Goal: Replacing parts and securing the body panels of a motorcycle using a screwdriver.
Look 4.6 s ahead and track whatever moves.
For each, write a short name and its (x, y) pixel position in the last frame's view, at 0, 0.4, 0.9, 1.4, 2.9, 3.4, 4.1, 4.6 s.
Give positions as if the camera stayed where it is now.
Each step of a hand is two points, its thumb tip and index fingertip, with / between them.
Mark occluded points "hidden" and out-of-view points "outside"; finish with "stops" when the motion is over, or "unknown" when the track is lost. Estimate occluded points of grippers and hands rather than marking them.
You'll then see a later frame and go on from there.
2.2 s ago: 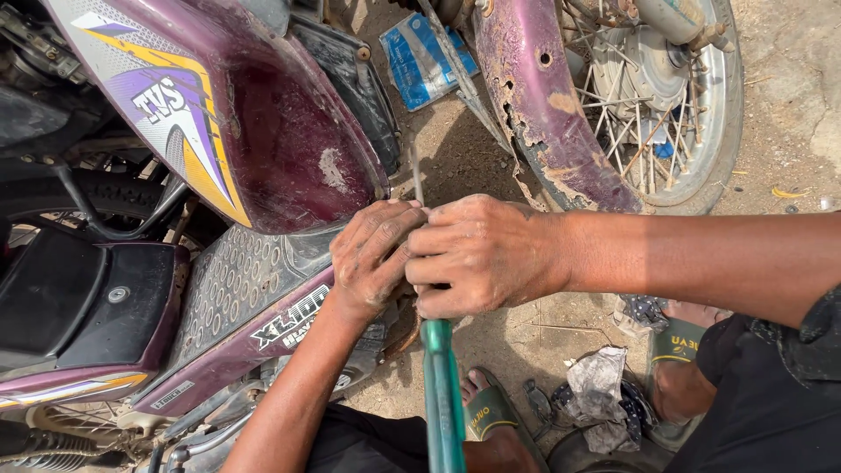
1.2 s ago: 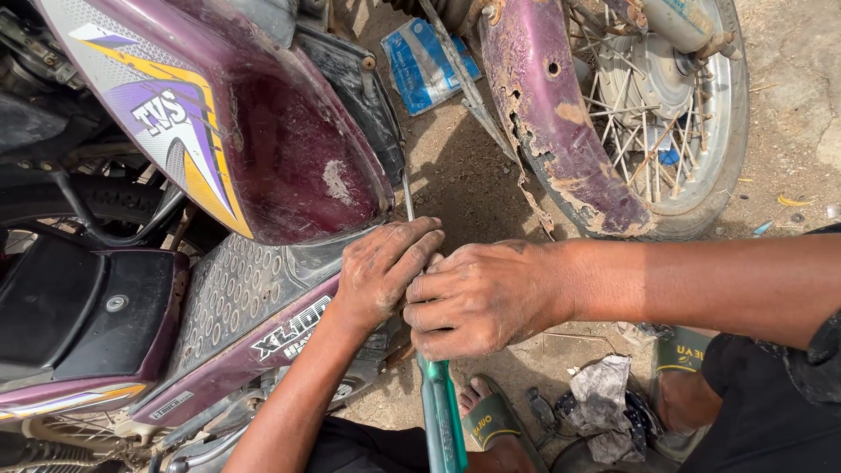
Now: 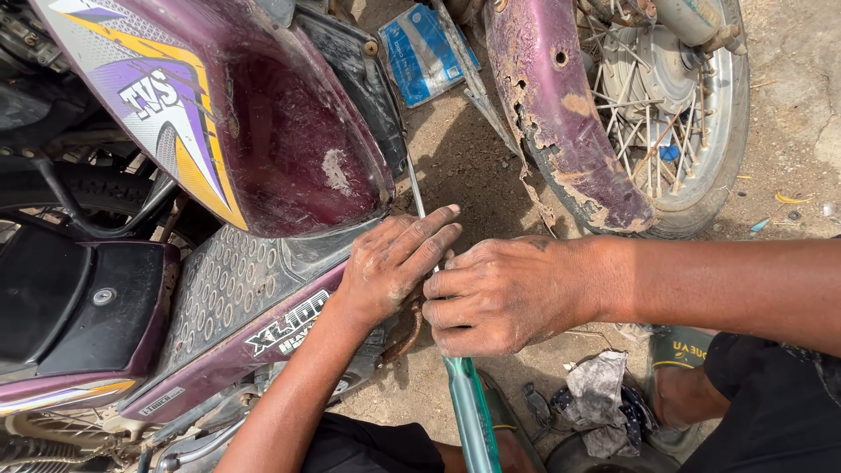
long green-handled screwdriver: (457, 364) (445, 352) (446, 342) (465, 349) (456, 343) (444, 313) (477, 290) (436, 304)
left hand: (443, 254)/(452, 224) (429, 258)/(448, 224) (432, 266)/(427, 244) (451, 267)/(455, 241) (488, 413)/(490, 435) (498, 436)/(521, 438) outside/(542, 437) outside/(481, 459)
right hand: (468, 333)/(457, 324) (459, 329)/(430, 317) (445, 314)/(452, 302) (469, 328)/(449, 317) (469, 331)/(476, 315) (523, 311)/(490, 293) (564, 309)/(531, 281) (543, 320)/(511, 296)

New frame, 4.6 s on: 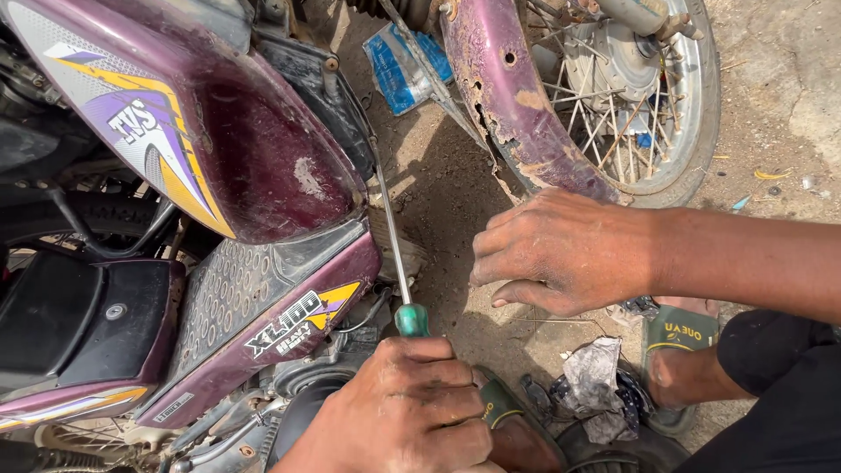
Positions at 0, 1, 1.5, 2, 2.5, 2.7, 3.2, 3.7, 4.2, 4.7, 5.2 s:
long green-handled screwdriver: (406, 298) (419, 289) (394, 295) (408, 288) (423, 302) (416, 293) (432, 296) (402, 295) (392, 314) (377, 313) (380, 304)
left hand: (481, 461)/(451, 438) (511, 431)/(481, 400) (472, 382)/(452, 405) outside/(478, 414) (514, 467)/(462, 431) (525, 461)/(507, 414) (520, 420)/(504, 398) (496, 464)/(479, 426) (481, 451)/(405, 359) (295, 422)/(316, 382) (400, 437)/(363, 381)
right hand: (504, 306)/(474, 286) (513, 310)/(481, 289) (502, 313)/(481, 293) (519, 299)/(485, 278) (508, 296)/(478, 272) (491, 301)/(471, 282) (494, 305)/(472, 282) (469, 283)/(449, 264) (450, 454)/(399, 419) (398, 455)/(378, 437) (417, 452)/(389, 436)

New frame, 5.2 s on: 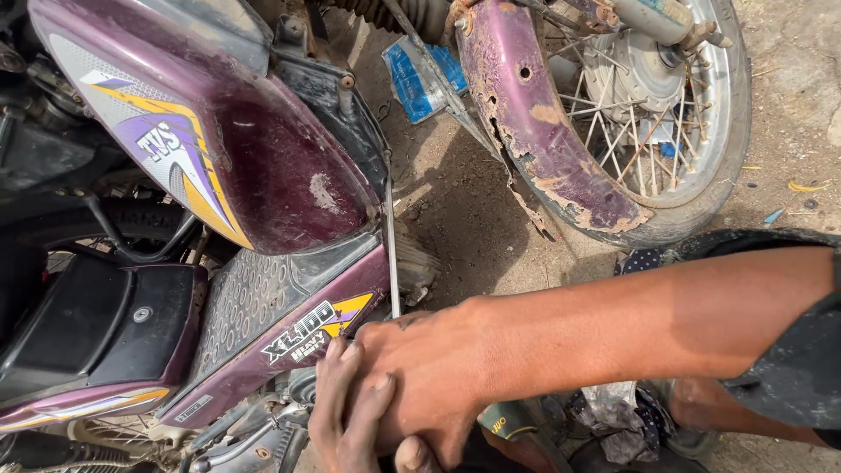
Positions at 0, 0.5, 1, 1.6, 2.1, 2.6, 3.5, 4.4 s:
long green-handled screwdriver: (396, 305) (386, 291) (384, 284) (403, 287) (404, 282) (409, 289) (398, 309) (421, 324)
left hand: (416, 440)/(378, 382) (428, 239)/(408, 248) (468, 249)/(456, 247) (487, 373)/(489, 357) (491, 388)/(503, 375) (391, 412)/(410, 363) (349, 432)/(338, 396) outside/(485, 427)
right hand: (433, 455)/(404, 437) (398, 442)/(381, 411) (352, 410)/(359, 384) (386, 419)/(372, 390) (371, 412)/(342, 393) (361, 456)/(361, 429) (378, 466)/(355, 438) outside/(373, 468)

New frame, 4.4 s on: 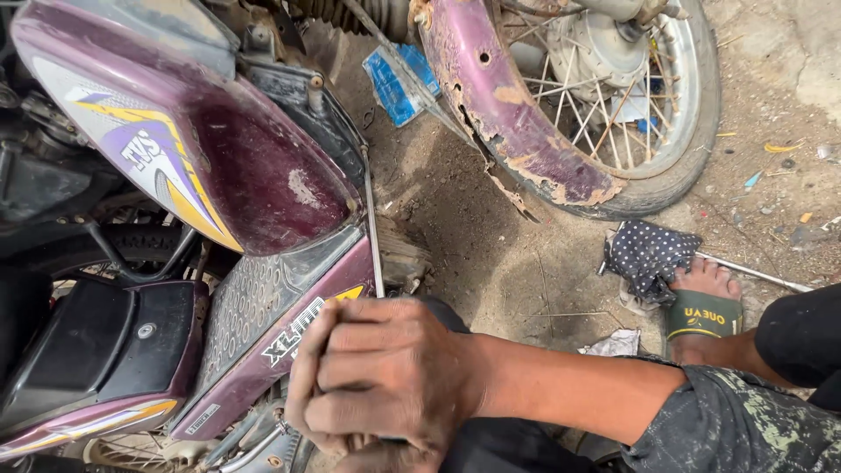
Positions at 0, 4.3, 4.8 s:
long green-handled screwdriver: (380, 289) (375, 201) (372, 201)
right hand: (335, 471)/(347, 421) (369, 269)/(383, 293) (356, 243)/(368, 281)

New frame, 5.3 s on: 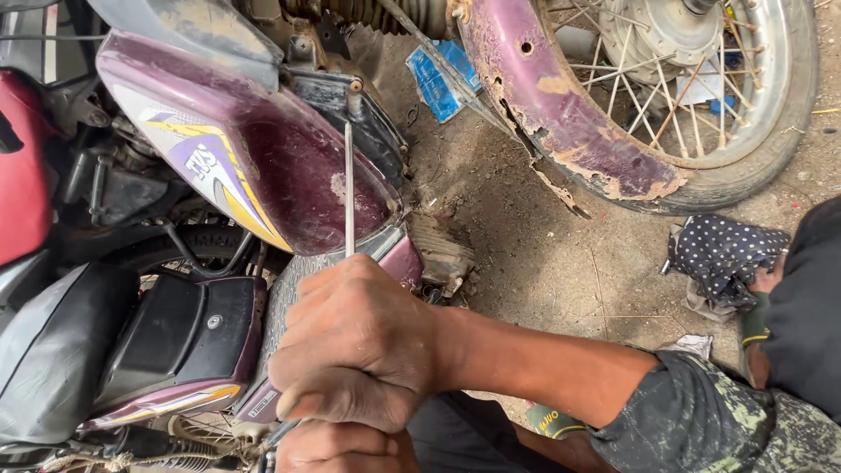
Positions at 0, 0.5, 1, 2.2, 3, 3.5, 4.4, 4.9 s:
long green-handled screwdriver: (350, 250) (349, 215) (353, 206) (263, 284) (355, 318) (354, 231) (373, 321) (376, 326)
left hand: (376, 462)/(378, 460) (437, 395)/(411, 439) (439, 359)/(418, 407) outside outside (432, 426)/(429, 423) (459, 426)/(474, 422) outside/(441, 453)
right hand: (305, 407)/(344, 380) (310, 333)/(342, 321) (310, 319)/(336, 314) (247, 360)/(342, 351) (297, 334)/(370, 334) (279, 376)/(351, 352) (302, 309)/(379, 322) (314, 299)/(383, 317)

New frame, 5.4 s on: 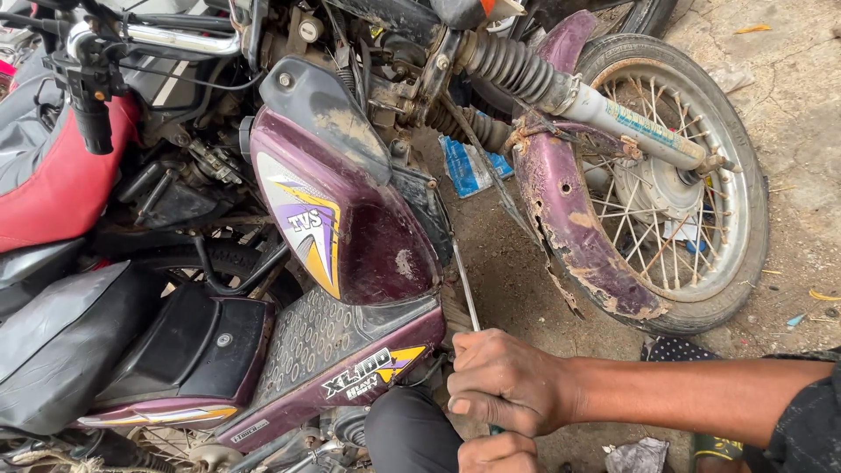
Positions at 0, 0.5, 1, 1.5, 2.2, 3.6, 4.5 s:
long green-handled screwdriver: (476, 326) (473, 315) (469, 316) (467, 309) (463, 299) (525, 427) (608, 338)
left hand: (531, 458)/(528, 464) outside (554, 472)/(524, 469) outside/(525, 460) (546, 462)/(532, 449) outside (526, 385)/(527, 340)
right hand: (455, 412)/(494, 404) (450, 393)/(484, 381) (443, 393)/(481, 383) (441, 380)/(476, 372) (446, 365)/(480, 358) (514, 432)/(521, 417) (594, 324)/(583, 330)

